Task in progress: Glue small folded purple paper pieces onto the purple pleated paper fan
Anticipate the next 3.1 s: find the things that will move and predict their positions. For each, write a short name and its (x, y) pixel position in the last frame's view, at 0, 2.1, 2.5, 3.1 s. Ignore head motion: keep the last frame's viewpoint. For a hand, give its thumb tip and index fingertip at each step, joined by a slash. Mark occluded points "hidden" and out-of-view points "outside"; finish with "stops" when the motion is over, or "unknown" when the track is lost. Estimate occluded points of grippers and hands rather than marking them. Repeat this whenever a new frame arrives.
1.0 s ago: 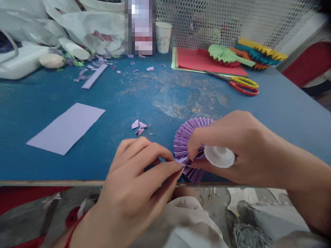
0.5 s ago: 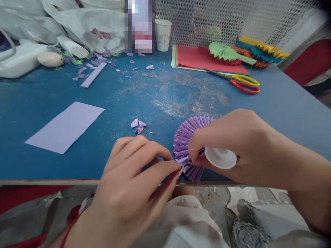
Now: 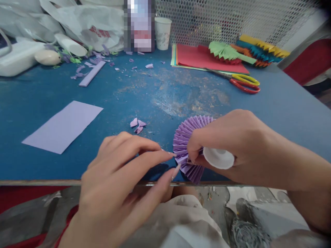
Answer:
green and white glue stick: (218, 157) hidden hidden (238, 168)

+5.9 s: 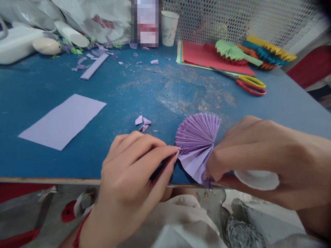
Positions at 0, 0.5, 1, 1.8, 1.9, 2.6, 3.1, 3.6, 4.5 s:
purple pleated paper fan: (197, 143) (197, 141) (197, 142) (203, 150) stops
green and white glue stick: (257, 179) (273, 178) (252, 170) (234, 130) (233, 127) (234, 110) (234, 106) hidden hidden
small folded purple paper piece: (144, 128) (144, 128) (144, 128) (144, 128) (144, 128) (143, 127) (166, 138) (166, 142) (162, 144)
left hand: (171, 156)/(179, 153) (169, 151)/(178, 148) (166, 151)/(175, 146) (178, 157)/(187, 156) (179, 154)/(188, 154) (138, 132)/(141, 131) (162, 139)/(160, 146) (156, 153)/(164, 143) (158, 153)/(162, 146)
right hand: (221, 174)/(224, 186) (226, 174)/(225, 182) (223, 163)/(216, 176) unknown

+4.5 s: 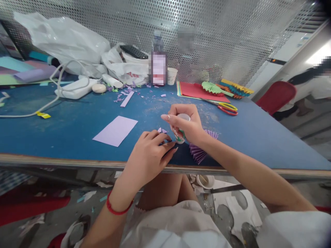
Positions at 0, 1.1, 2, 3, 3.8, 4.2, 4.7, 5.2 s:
green and white glue stick: (182, 128) (183, 128) (211, 120) (214, 111) (190, 119) (185, 124) stops
small folded purple paper piece: (175, 143) hidden (183, 130) hidden (180, 135) stops
left hand: (174, 147)/(175, 145) (170, 147)/(171, 148) (183, 128)/(182, 137) (178, 133)/(174, 135) (178, 144)/(175, 140) stops
right hand: (161, 114)/(176, 126) (158, 118)/(176, 127) (208, 97)/(211, 114) (217, 75)/(208, 103) (170, 99)/(181, 114) (163, 110)/(177, 120) (164, 105)/(176, 118) (165, 102)/(177, 117)

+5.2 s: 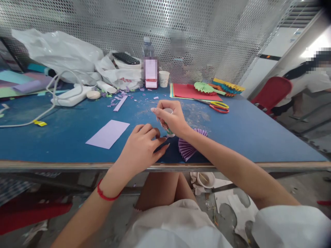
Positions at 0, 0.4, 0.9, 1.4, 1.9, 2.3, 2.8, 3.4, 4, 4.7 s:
purple pleated paper fan: (189, 147) (189, 147) (189, 147) (189, 147) (189, 147) (189, 147) (189, 147) (189, 147) (187, 140) (188, 140)
green and white glue stick: (169, 123) (175, 121) (184, 115) (184, 115) (197, 105) (194, 105) (184, 110) (197, 115) (205, 145) (205, 147)
small folded purple paper piece: (168, 137) (168, 136) (169, 135) (169, 134) (169, 135) (168, 131) (160, 124) (178, 129) (183, 149) (183, 151)
left hand: (167, 143)/(165, 141) (165, 137)/(163, 138) (169, 134)/(167, 135) (170, 134)/(163, 139) (167, 133)/(164, 134) (168, 130)/(164, 134) (158, 124)/(155, 124) (170, 139)/(168, 134) (174, 158)/(180, 156) (175, 157)/(181, 155)
right hand: (148, 105)/(162, 118) (160, 95)/(170, 112) (178, 84)/(184, 101) (179, 80)/(184, 101) (179, 88)/(189, 104) (174, 99)/(184, 110) (166, 122)/(170, 119) (180, 124)/(184, 126) (192, 143)/(192, 149) (191, 145)/(190, 151)

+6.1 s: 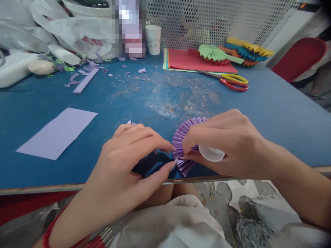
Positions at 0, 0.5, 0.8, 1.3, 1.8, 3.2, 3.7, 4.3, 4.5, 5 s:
green and white glue stick: (212, 152) (223, 151) (219, 155) (216, 154) (211, 153) hidden hidden (225, 153) (221, 148) (215, 141)
left hand: (174, 158)/(173, 156) (167, 156)/(171, 156) (170, 162)/(173, 160) (171, 160)/(172, 164) (169, 159)/(171, 163) (168, 157)/(172, 156) (167, 154)/(171, 157) (166, 155)/(170, 157) stops
right hand: (195, 143)/(189, 154) (200, 143)/(192, 154) (197, 148)/(191, 157) (194, 145)/(193, 156) (189, 145)/(188, 152) unknown

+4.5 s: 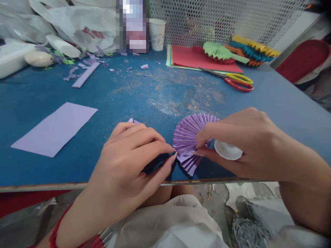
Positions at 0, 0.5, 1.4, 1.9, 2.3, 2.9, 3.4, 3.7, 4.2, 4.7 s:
purple pleated paper fan: (191, 139) (192, 138) (198, 137) (203, 129) (203, 152) stops
green and white glue stick: (229, 149) (221, 142) (220, 150) (229, 133) (240, 111) hidden (153, 135) (151, 130) (163, 133) hidden
small folded purple paper piece: (136, 121) (137, 122) (137, 124) (138, 125) (168, 139) (165, 141) (162, 141) (160, 141) (156, 144) (160, 137)
left hand: (171, 153)/(173, 156) (170, 154)/(171, 156) (137, 127)/(136, 121) (136, 126)/(135, 130) (164, 141)/(166, 140) (159, 148)/(158, 143) (154, 146)/(157, 146) (154, 146)/(156, 146) (149, 144)/(155, 143) (157, 137)/(158, 152)
right hand: (202, 146)/(202, 151) (198, 142)/(200, 147) (205, 143)/(213, 146) (214, 128)/(220, 127) (184, 111)/(199, 114) unknown

